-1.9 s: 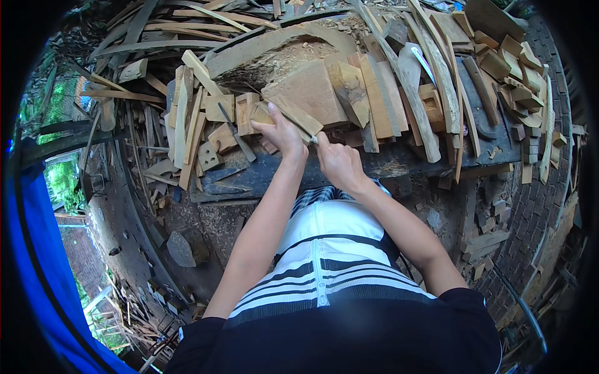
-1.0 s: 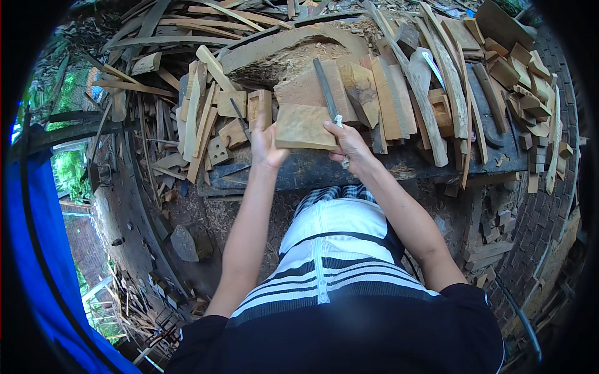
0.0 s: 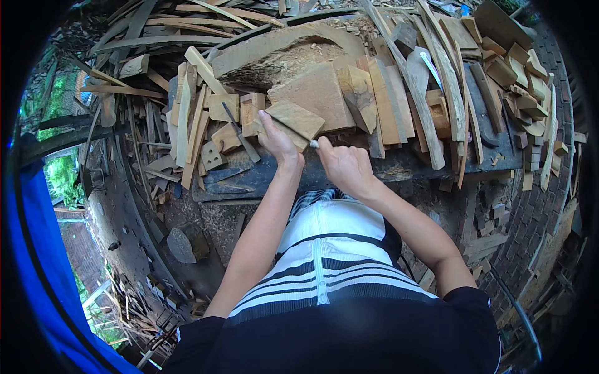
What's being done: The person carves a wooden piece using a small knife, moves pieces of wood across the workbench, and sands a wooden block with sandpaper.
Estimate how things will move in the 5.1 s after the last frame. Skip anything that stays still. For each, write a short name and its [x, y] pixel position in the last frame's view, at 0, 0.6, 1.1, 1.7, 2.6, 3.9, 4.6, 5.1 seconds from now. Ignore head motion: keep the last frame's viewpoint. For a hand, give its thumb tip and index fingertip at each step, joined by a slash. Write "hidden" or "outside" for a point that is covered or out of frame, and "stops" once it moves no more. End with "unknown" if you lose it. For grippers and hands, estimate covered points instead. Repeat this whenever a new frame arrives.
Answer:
long blade with white wrapped handle: [299, 135] [299, 130] [309, 121] [301, 130] [315, 114] [313, 120] [306, 122] [298, 128]
left hand: [261, 112]/[276, 108] [263, 107]/[277, 104] [265, 103]/[275, 99] [262, 103]/[266, 100] [266, 103]/[265, 98] [268, 103]/[264, 100] [267, 109]/[263, 106] [263, 109]/[263, 103]
right hand: [320, 155]/[329, 154] [320, 148]/[327, 147] [330, 138]/[335, 138] [324, 149]/[330, 148] [338, 136]/[342, 135] [335, 139]/[337, 139] [328, 143]/[331, 141] [327, 150]/[329, 146]

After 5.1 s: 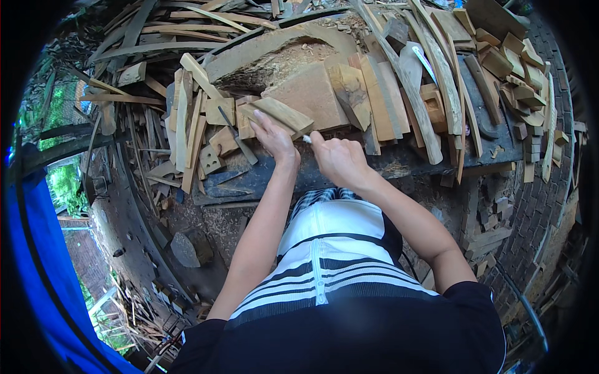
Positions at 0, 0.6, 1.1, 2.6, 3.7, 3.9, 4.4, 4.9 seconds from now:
square wooden block: [278, 118] [281, 112] [282, 108] [280, 110] [287, 131] [274, 131] [276, 120] [275, 118]
long blade with white wrapped handle: [291, 129] [285, 123] [306, 115] [304, 118] [312, 106] [304, 108] [301, 116] [289, 127]
left hand: [256, 112]/[256, 106] [261, 106]/[259, 105] [265, 102]/[263, 97] [274, 101]/[264, 95] [242, 123]/[269, 112] [256, 126]/[263, 116] [265, 111]/[268, 105] [267, 108]/[264, 103]
right hand: [321, 149]/[322, 145] [318, 151]/[318, 147] [320, 134]/[327, 131] [326, 141]/[329, 140] [312, 128]/[311, 132] [302, 125]/[305, 128] [324, 138]/[329, 138] [315, 150]/[317, 147]

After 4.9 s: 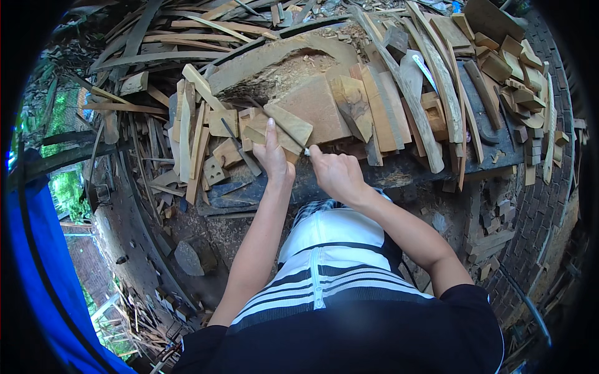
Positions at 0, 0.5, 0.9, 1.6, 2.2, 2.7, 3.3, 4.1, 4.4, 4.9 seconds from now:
square wooden block: [279, 132] [281, 130] [280, 139] [299, 135] stops
long blade with white wrapped handle: [292, 138] [305, 121] [335, 108] [339, 107] [330, 106] stops
thin reddish wooden stick: [462, 118] [462, 118] [462, 118] [462, 118] [462, 118] [462, 118] [462, 118] [462, 118] [464, 94] [451, 113]
left hand: [270, 120]/[267, 115] [271, 120]/[268, 113] [257, 138]/[268, 130] [305, 144]/[299, 150] [265, 164]/[253, 164] [271, 153]/[262, 154] [267, 162]/[261, 159] [256, 168]/[252, 167] [250, 150]/[255, 150] [257, 153]/[253, 156]
right hand: [318, 161]/[320, 158] [326, 141]/[329, 140] [345, 135]/[346, 134] [360, 134]/[360, 125] [366, 140]/[359, 122] [360, 170]/[353, 153] [363, 176]/[363, 162] [444, 156]/[447, 147] [465, 148]/[467, 143] [456, 128]/[457, 120]

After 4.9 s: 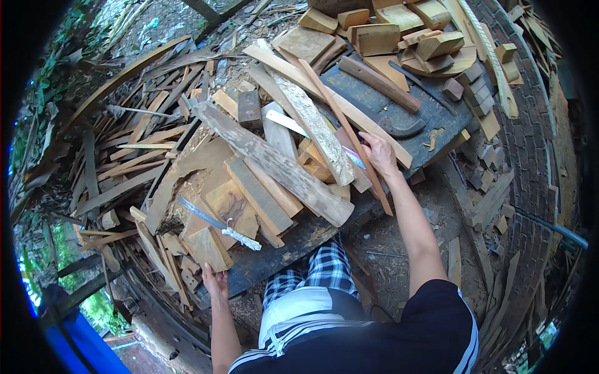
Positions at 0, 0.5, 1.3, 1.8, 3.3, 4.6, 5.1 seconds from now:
thin reddish wooden stick: [349, 134] [362, 128] [362, 163] stops
dark square of sandpaper: hidden hidden [221, 228] [176, 280] [181, 260] [203, 279] [203, 270]
left hand: [203, 264]/[205, 263] [203, 268]/[209, 264] [280, 329]/[286, 327] [288, 324]/[296, 321] [223, 251]/[214, 239] [233, 261]/[209, 245] [231, 259]/[207, 243]
right hand: [364, 145]/[362, 135] [376, 134]/[377, 132] [273, 201]/[275, 196] [210, 251]/[210, 248] [207, 244]/[198, 234] [237, 260]/[226, 251] [237, 256]/[227, 247]

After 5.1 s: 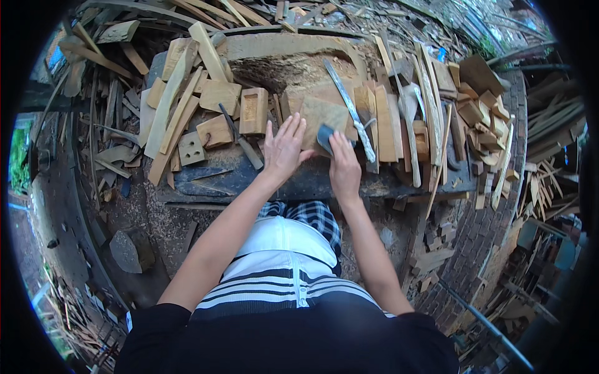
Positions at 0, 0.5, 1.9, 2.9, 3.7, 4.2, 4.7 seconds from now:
dark square of sandpaper: [328, 138] [361, 158] [305, 166] [300, 173] stops
flat metal tool with brown handle: hidden hidden [405, 162] [349, 142] [339, 149] [343, 136] [347, 119]
left hand: [312, 154]/[302, 120] [334, 175]/[324, 148] [310, 177]/[299, 181] [327, 195]/[326, 182] [317, 157]/[317, 119] stops
right hand: [335, 155]/[333, 140] [351, 170]/[357, 158] [425, 200]/[415, 202] [351, 164]/[361, 142] [341, 171]/[343, 147] [343, 152]/[346, 133] [345, 135]/[349, 110]

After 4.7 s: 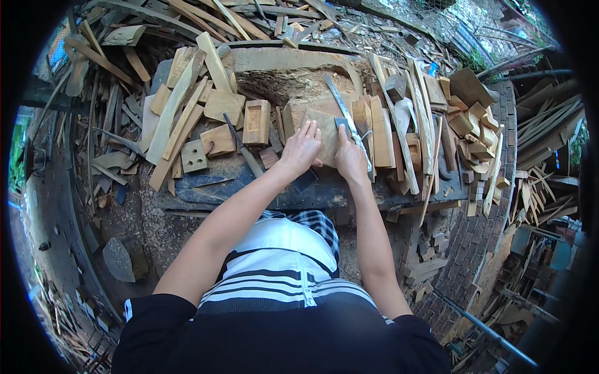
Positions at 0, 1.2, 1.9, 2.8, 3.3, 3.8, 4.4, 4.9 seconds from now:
flat metal tool with brown handle: [343, 131] [333, 147] [326, 142] [319, 141] [320, 148] [317, 140] [316, 124] [319, 131]
left hand: [316, 164]/[317, 130] [311, 160]/[309, 138] [306, 156]/[307, 141] [308, 164]/[308, 148] [309, 164]/[310, 154] [306, 163]/[308, 155] stops
right hand: [341, 147]/[344, 123] [335, 163]/[335, 144] [329, 158]/[326, 135] [321, 158]/[318, 134] [323, 169]/[320, 144] [318, 157]/[315, 133] [319, 141]/[315, 118] [319, 149]/[318, 124]

